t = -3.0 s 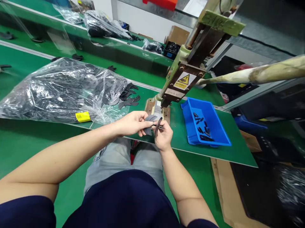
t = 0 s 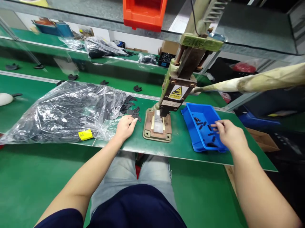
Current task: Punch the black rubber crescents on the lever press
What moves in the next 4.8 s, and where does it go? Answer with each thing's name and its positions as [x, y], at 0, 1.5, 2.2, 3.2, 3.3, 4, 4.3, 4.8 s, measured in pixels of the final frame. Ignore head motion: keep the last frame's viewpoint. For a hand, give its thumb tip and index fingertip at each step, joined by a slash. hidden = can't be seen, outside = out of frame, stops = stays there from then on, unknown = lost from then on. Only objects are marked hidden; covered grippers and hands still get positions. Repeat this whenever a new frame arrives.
tape-wrapped press lever: [253, 83] [253, 83] [253, 83] hidden hidden [201, 119] stops
black rubber crescent: hidden hidden hidden [135, 117] [135, 117] [137, 117] [138, 117] [138, 110]
small black strip: hidden [172, 140] [156, 145] [159, 120] [159, 120] hidden hidden hidden
left hand: [136, 120]/[135, 124] [140, 135]/[142, 131] [151, 148]/[152, 143] [157, 121]/[157, 121] [157, 121]/[157, 121] [133, 116]/[133, 114] [136, 119]/[138, 114] [135, 113]/[137, 111]
right hand: [216, 124]/[216, 125] [174, 145]/[174, 140] [162, 149]/[166, 141] unknown

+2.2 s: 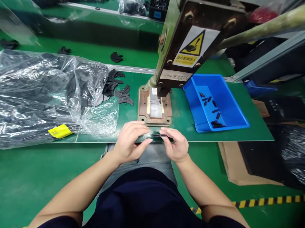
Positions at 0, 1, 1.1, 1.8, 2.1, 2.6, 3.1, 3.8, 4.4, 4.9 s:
tape-wrapped press lever: [264, 28] hidden hidden [218, 95] stops
black rubber crescent: hidden [125, 100] [125, 100] [128, 99] [129, 100] [126, 90] [135, 97] [153, 99] [154, 101] [157, 102]
small black strip: [155, 135] [157, 101] [157, 101] hidden hidden hidden hidden hidden hidden hidden
left hand: [149, 140]/[150, 133] [154, 103]/[154, 103] [154, 103]/[155, 103] [122, 100]/[122, 96] [128, 103]/[129, 96] [124, 94]/[126, 91] [137, 99]/[132, 102] [160, 99]/[153, 98] [160, 100]/[154, 98] [117, 92]/[121, 85]

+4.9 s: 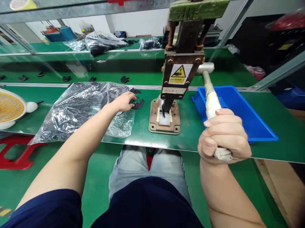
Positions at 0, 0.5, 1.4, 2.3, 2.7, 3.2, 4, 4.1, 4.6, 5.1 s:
tape-wrapped press lever: [213, 104] [213, 106] [209, 104] [207, 104] [207, 104] [206, 104] stops
black rubber crescent: [139, 104] [140, 105] [157, 107] stops
left hand: [134, 106]/[137, 100] [137, 111]/[135, 108] [162, 110]/[155, 109] [162, 109]/[154, 109] [162, 109]/[153, 110] [162, 109]/[154, 109] [162, 111]/[155, 110] [162, 111]/[156, 111] [163, 111]/[158, 110] [162, 112]/[158, 110]
right hand: [205, 138]/[209, 142] [205, 137]/[209, 142] [206, 139]/[210, 143] [207, 140]/[211, 143] [206, 141]/[212, 144] [207, 142]/[212, 141] [207, 141]/[216, 141] [207, 140]/[216, 141] [205, 140]/[215, 142] [207, 139]/[217, 144]

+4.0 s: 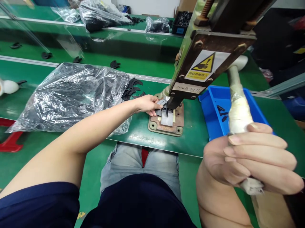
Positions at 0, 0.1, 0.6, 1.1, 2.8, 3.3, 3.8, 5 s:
black rubber crescent: [167, 111] [167, 111] [167, 111] [167, 111] [164, 129] [156, 128] [155, 129] [142, 68]
black rubber crescent: [161, 105] [161, 105] [161, 105] [161, 105] [151, 128] [149, 125] [153, 129] hidden
left hand: [166, 109]/[158, 107] [166, 109]/[159, 107] [167, 109]/[161, 107] [166, 109]/[162, 107] [161, 131]/[149, 131] [158, 124]/[147, 126] [156, 126]/[147, 127] [141, 87]/[140, 87]
right hand: [233, 167]/[237, 160] [234, 166]/[236, 160] [231, 165]/[234, 161] [237, 167]/[238, 164] [152, 133]/[156, 127] [158, 131]/[158, 126] [158, 134]/[157, 131] [236, 136]/[239, 125]

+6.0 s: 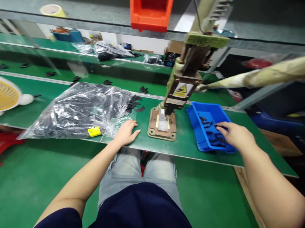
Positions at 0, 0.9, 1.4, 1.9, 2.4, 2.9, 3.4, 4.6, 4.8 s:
tape-wrapped press lever: [255, 79] [255, 79] [264, 84] [206, 115] stops
black rubber crescent: hidden hidden hidden [142, 109] [144, 112] [145, 113] [150, 114] [162, 120] [162, 119]
small black strip: hidden [175, 140] [168, 120] [165, 118] [167, 118] [167, 118] [167, 118] hidden hidden
left hand: [138, 131]/[138, 126] [163, 142]/[165, 140] [158, 120]/[161, 120] [155, 116]/[158, 115] [140, 111]/[140, 108] [144, 115]/[143, 111] [149, 116]/[145, 114] [165, 121]/[162, 118] [149, 113]/[149, 112]

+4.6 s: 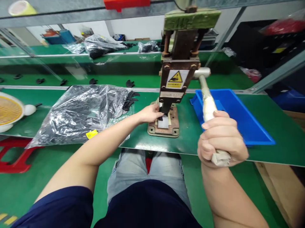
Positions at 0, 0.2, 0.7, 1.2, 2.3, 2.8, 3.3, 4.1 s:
black rubber crescent: hidden hidden [133, 102] [138, 113] [147, 110] [153, 110] [155, 112] [156, 114]
left hand: [165, 115]/[161, 113] [147, 109]/[147, 107] [133, 106]/[134, 101] [143, 109]/[140, 109] [150, 112]/[144, 112] [157, 111]/[153, 113] [159, 113]/[152, 114] [160, 112]/[154, 115]
right hand: [201, 142]/[206, 143] [201, 141]/[206, 144] [198, 138]/[207, 144] [201, 140]/[205, 143] [202, 140]/[207, 144] [203, 140]/[205, 143] [205, 138]/[201, 136] unknown

